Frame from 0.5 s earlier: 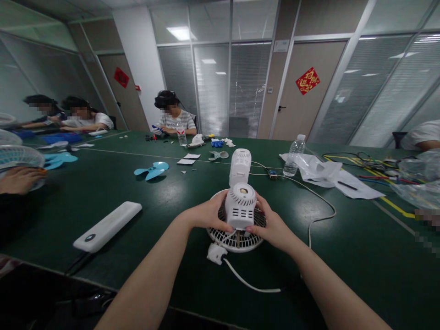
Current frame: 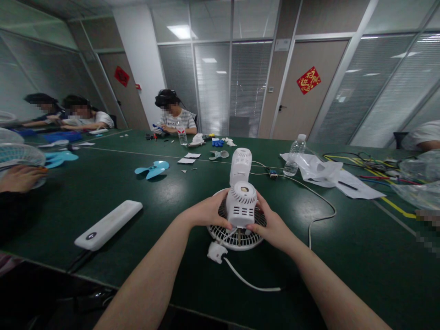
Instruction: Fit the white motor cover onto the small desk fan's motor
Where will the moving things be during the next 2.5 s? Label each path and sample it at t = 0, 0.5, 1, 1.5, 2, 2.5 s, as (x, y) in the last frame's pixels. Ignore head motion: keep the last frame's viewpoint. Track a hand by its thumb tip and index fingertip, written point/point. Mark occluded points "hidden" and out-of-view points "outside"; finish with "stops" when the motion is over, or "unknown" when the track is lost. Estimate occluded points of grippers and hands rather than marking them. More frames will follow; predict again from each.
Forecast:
left hand: (230, 227)/(236, 190) (233, 227)/(238, 191) (231, 229)/(236, 192) (228, 230)/(234, 190) (227, 233)/(232, 192) (209, 185)/(211, 187)
right hand: (249, 224)/(256, 190) (249, 223)/(256, 190) (249, 225)/(256, 190) (249, 228)/(255, 191) (242, 232)/(259, 190) (243, 232)/(252, 195)

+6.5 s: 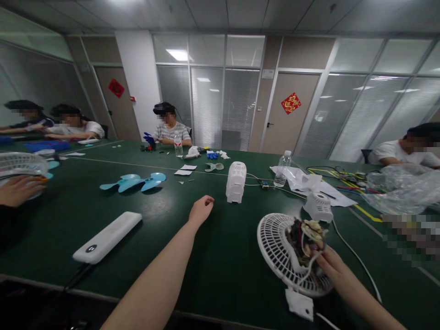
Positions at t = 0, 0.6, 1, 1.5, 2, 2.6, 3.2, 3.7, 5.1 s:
white desk fan body with grille and motor: (296, 251) (234, 227) (236, 225) (236, 225) (237, 224) (235, 231) (243, 233) stops
white vented motor cover: (236, 176) (236, 176) (236, 176) (238, 172) (249, 184) (243, 207) stops
left hand: (212, 202)/(214, 201) (220, 203)/(222, 199) (222, 201)/(222, 196) (222, 200)/(223, 196) (223, 199)/(223, 197) (223, 200)/(223, 196) (238, 226)/(237, 194) (237, 229)/(238, 195) (235, 228)/(235, 198)
right hand: (305, 246)/(301, 239) (243, 222)/(247, 213) (246, 187)/(247, 176) (239, 175)/(242, 161) (253, 194)/(262, 172) (248, 219)/(252, 195) (253, 221)/(259, 196) (252, 228)/(255, 199) (252, 228)/(253, 200)

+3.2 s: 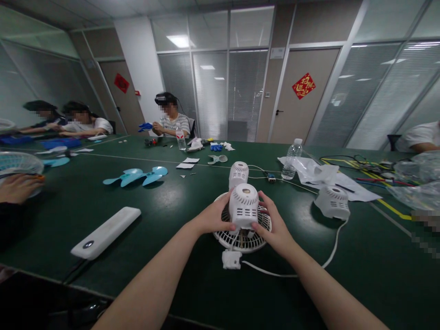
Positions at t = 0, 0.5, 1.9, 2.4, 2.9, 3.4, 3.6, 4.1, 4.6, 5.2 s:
left hand: (236, 226)/(236, 189) (235, 230)/(237, 191) (232, 228)/(235, 193) (232, 228)/(235, 195) (233, 228)/(236, 195) (231, 230)/(236, 195) (233, 229)/(236, 194) (235, 228)/(239, 195) (231, 214)/(239, 197) (230, 212)/(238, 197)
right hand: (253, 222)/(261, 192) (253, 228)/(257, 195) (253, 228)/(255, 196) (250, 229)/(256, 194) (251, 229)/(256, 195) (252, 231)/(255, 197) (251, 231)/(255, 197) (250, 227)/(257, 194) stops

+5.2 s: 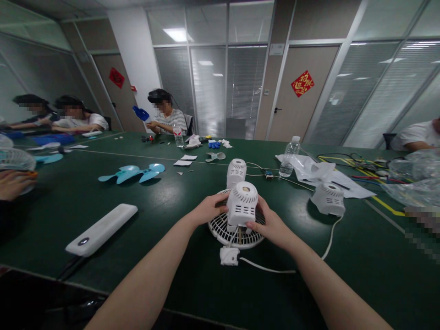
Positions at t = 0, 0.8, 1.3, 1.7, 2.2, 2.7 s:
left hand: (228, 209)/(236, 194) (227, 208)/(233, 193) (233, 225)/(236, 192) (231, 227)/(236, 193) (229, 213)/(232, 189) (205, 185)/(208, 185)
right hand: (248, 223)/(253, 192) (244, 224)/(252, 191) (244, 224)/(253, 192) (244, 225)/(251, 193) (243, 228)/(257, 190) (243, 233)/(250, 194)

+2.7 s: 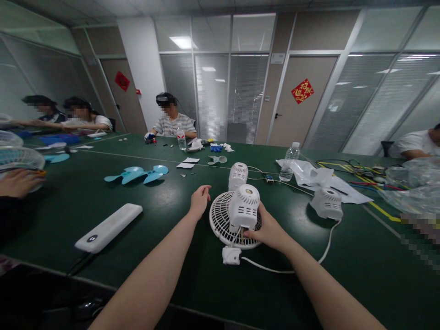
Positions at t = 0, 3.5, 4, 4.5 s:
white desk fan body with grille and motor: (234, 229) (377, 258) hidden hidden
white vented motor cover: (244, 206) (329, 197) stops
right hand: (245, 233)/(252, 196) (341, 184)/(356, 178) unknown

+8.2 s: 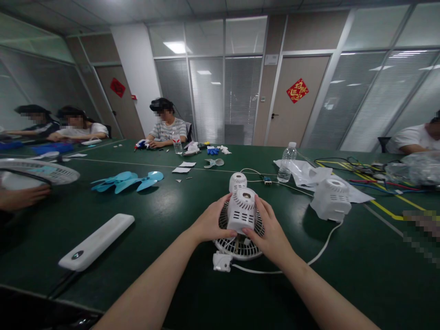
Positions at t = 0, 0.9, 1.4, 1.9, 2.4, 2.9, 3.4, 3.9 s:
right hand: (246, 226)/(256, 195) (248, 234)/(256, 196) (249, 235)/(256, 196) (248, 234)/(257, 196) (249, 231)/(257, 195) (250, 228)/(258, 194) (250, 230)/(257, 195) (252, 236)/(256, 199)

